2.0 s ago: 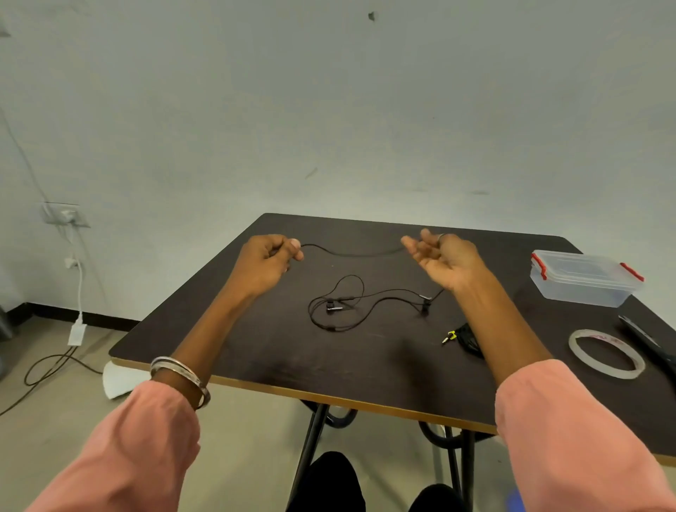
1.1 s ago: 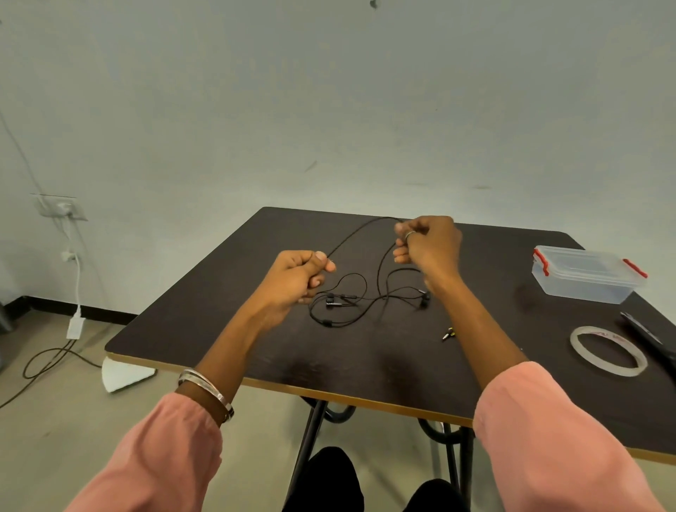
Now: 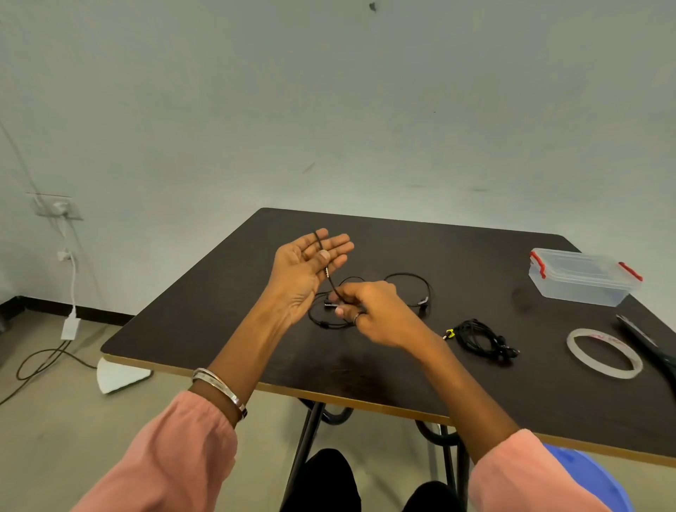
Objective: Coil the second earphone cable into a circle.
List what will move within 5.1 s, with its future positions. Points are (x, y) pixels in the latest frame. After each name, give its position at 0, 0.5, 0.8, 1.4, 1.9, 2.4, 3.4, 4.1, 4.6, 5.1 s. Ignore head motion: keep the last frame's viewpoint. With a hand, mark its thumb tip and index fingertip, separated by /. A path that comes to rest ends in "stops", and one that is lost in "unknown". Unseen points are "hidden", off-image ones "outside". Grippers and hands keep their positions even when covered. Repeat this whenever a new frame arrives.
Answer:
black earphones with silver plug: (340, 293) (350, 302) (363, 300) (325, 293) (345, 295) (354, 298) (332, 291) (353, 281) (335, 279) (361, 290)
left hand: (328, 252)/(331, 235) (339, 275)/(340, 253) (359, 291)/(371, 269) (325, 238)/(327, 221) (344, 284)/(358, 269) (353, 300)/(369, 283) (336, 286)/(335, 258) (354, 265)/(362, 243) (336, 275)/(345, 258) (357, 292)/(380, 272)
right hand: (336, 307)/(329, 302) (357, 265)/(350, 251) (364, 240)/(365, 227) (329, 310)/(317, 301) (354, 260)/(354, 255) (371, 231)/(370, 228) (350, 295)/(346, 295) (359, 293)/(348, 297) (357, 287)/(348, 274) (377, 227)/(373, 226)

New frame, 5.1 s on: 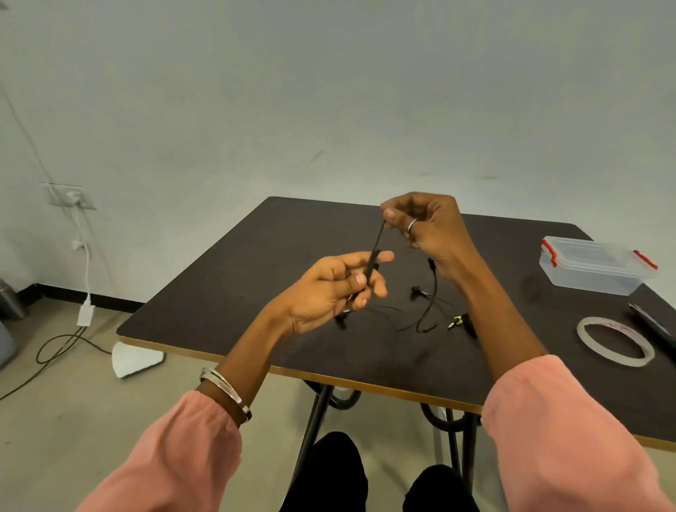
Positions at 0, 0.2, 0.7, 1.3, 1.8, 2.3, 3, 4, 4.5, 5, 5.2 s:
black earphones with silver plug: (370, 274) (355, 254) (337, 259) (362, 271) (358, 273) (325, 239) (347, 271) (349, 278) (357, 288) (369, 293) (368, 291)
left hand: (366, 277)/(389, 257) (353, 252)/(372, 233) (338, 254)/(350, 256) (360, 270)/(382, 269) (348, 247)/(374, 262) (323, 228)/(341, 221) (346, 264)/(367, 257) (340, 250)/(355, 266) (355, 262)/(364, 279) (359, 268)/(370, 279) (356, 267)/(368, 273)
right hand: (386, 212)/(382, 211) (379, 251)/(371, 259) (352, 305)/(340, 295) (379, 261)/(370, 254) (389, 235)/(379, 228) (350, 299)/(334, 294) (371, 247)/(361, 255) (366, 265)/(347, 270) (368, 285)/(362, 277) (360, 295)/(375, 263) (363, 293)/(378, 260)

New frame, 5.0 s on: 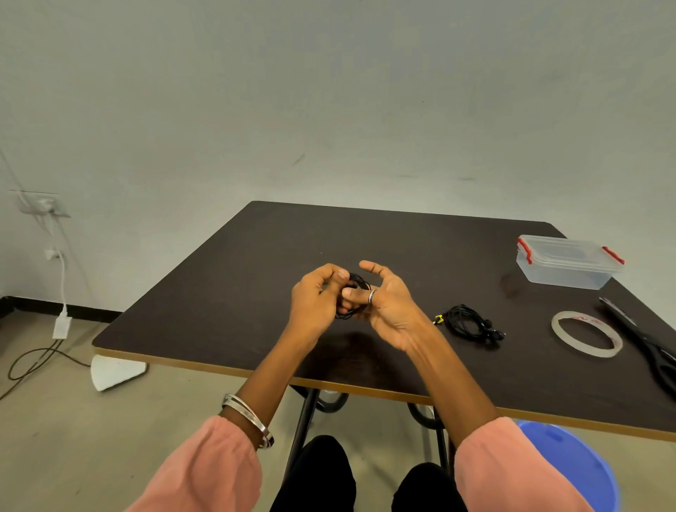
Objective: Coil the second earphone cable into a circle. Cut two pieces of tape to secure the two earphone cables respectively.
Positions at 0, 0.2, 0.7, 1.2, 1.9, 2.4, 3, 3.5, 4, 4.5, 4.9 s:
black earphones with silver plug: (352, 295) (351, 293) (342, 289) (356, 294) (367, 314) (364, 316) (366, 318) (355, 316) stops
roll of clear tape: (586, 334) (586, 334) (586, 334) (586, 334) (586, 334) (586, 334) (586, 334) (584, 331) (582, 328) (552, 314) (553, 317)
left hand: (340, 270)/(352, 281) (337, 269)/(349, 275) (328, 260)/(343, 275) (346, 266)/(359, 275) (353, 295)/(352, 298) (351, 291)/(344, 306) (350, 294)/(347, 293) (414, 278)/(423, 274) (537, 324)/(539, 306) (536, 315)/(528, 293) (521, 313)/(519, 295)
right hand: (342, 296)/(356, 265) (345, 295)/(359, 262) (364, 304)/(357, 271) (364, 299)/(363, 283) (383, 298)/(381, 300) (381, 306)/(379, 308) (392, 300)/(389, 310) (552, 306)/(550, 304) (586, 345)/(570, 334) (552, 341)/(544, 321) (544, 337)/(541, 321)

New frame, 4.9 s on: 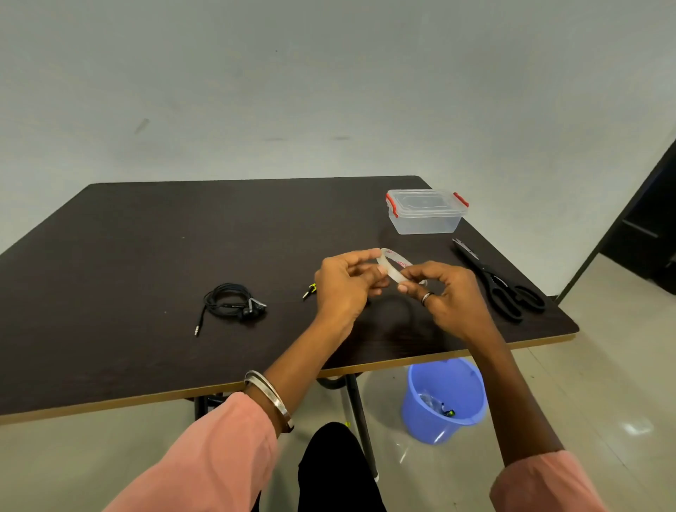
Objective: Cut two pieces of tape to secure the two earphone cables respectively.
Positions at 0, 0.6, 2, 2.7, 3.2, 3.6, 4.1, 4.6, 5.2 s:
roll of clear tape: (399, 269) (411, 267) (422, 273) (426, 267) (447, 266) (441, 275) stops
black-handled scissors: (495, 281) (495, 281) (495, 281) (495, 281) (495, 281) (495, 281) (496, 275) (501, 270) (471, 273)
left hand: (379, 268)/(377, 251) (391, 268)/(389, 263) (397, 270)/(400, 260) (404, 274)/(406, 269) (371, 249)/(375, 247) (364, 253)/(370, 257) (379, 248)/(380, 248) (383, 244)/(386, 249) (384, 235)/(385, 242)
right hand: (400, 287)/(398, 272) (400, 288)/(399, 271) (405, 291)/(405, 277) (428, 278)/(422, 268) (462, 286)/(451, 277) (461, 291)/(447, 286) (500, 290)/(522, 287) (507, 280)/(520, 284) (463, 316)/(496, 285)

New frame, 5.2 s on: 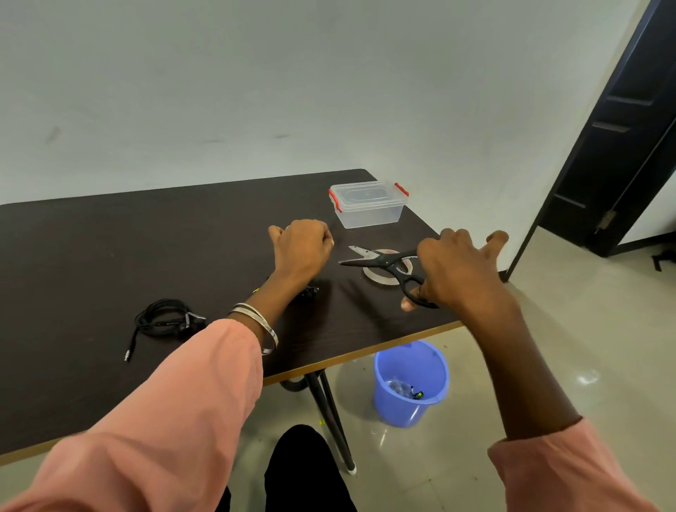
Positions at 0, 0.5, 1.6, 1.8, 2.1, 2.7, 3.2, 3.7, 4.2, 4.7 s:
black earphones with silver plug: (166, 318) (166, 318) (166, 318) (166, 318) (166, 318) (166, 318) (166, 318) (176, 318) (167, 311) (159, 303)
black-handled scissors: (391, 262) (366, 263) (384, 248) (355, 270) (324, 284) (285, 304) stops
small piece of clear tape: hidden hidden (312, 235) (302, 234) (268, 238) (257, 242) (204, 256) (186, 266) (164, 278) (153, 275)
left hand: (324, 231)/(327, 238) (325, 236)/(329, 240) (307, 231)/(315, 236) (297, 235)/(307, 229) (263, 243)/(274, 231) (252, 254)/(264, 237) (193, 266)/(197, 247) (162, 300)/(156, 294) (157, 297)/(156, 295) (149, 282)/(155, 274)
right hand: (401, 303)/(427, 270) (394, 282)/(393, 255) (385, 287)/(420, 268) (357, 290)/(387, 278) (336, 299)/(356, 294) (282, 254)/(286, 253) (203, 256)/(217, 245) (184, 272)/(192, 261) (178, 272)/(177, 261) (162, 276)/(154, 247)

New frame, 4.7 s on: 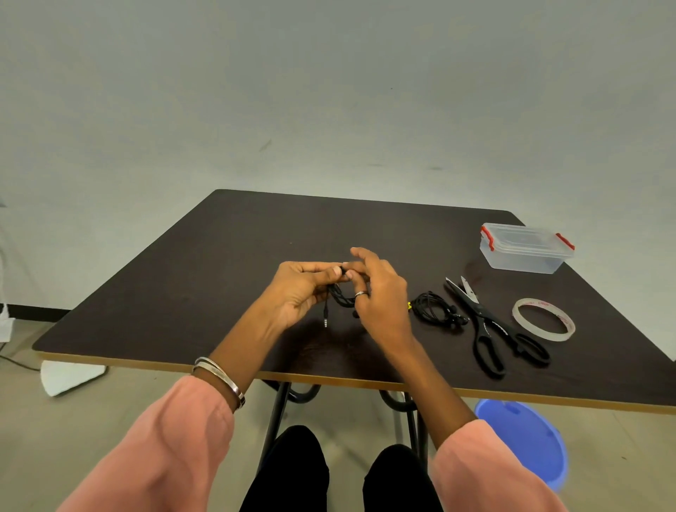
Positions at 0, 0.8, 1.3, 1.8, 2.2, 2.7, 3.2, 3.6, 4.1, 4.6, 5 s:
black earphones with silver plug: (342, 291) (354, 291) (360, 296) (369, 299) (372, 302) (376, 306) (378, 313) (365, 313) (342, 314) (326, 313) (326, 313)
small piece of clear tape: (345, 268) (353, 270) (364, 278) (370, 280) (375, 278) (372, 290) (378, 294) (366, 295) (335, 299) hidden hidden
left hand: (340, 273)/(345, 268) (349, 270)/(353, 267) (359, 279)/(364, 274) (365, 285)/(364, 271) (372, 285)/(367, 263) (369, 291)/(366, 280) (371, 293)/(370, 292) (363, 294)/(363, 288) (329, 295)/(329, 295) (401, 274)/(402, 274) (501, 303)/(500, 294)
right hand: (353, 271)/(352, 246) (359, 270)/(354, 263) (368, 280)/(369, 279) (379, 286)/(380, 277) (377, 287)/(379, 275) (386, 295)/(376, 286) (386, 312)/(387, 297) (372, 295)/(375, 276) (363, 304)/(361, 293) (477, 278)/(471, 273) (529, 318)/(533, 316)

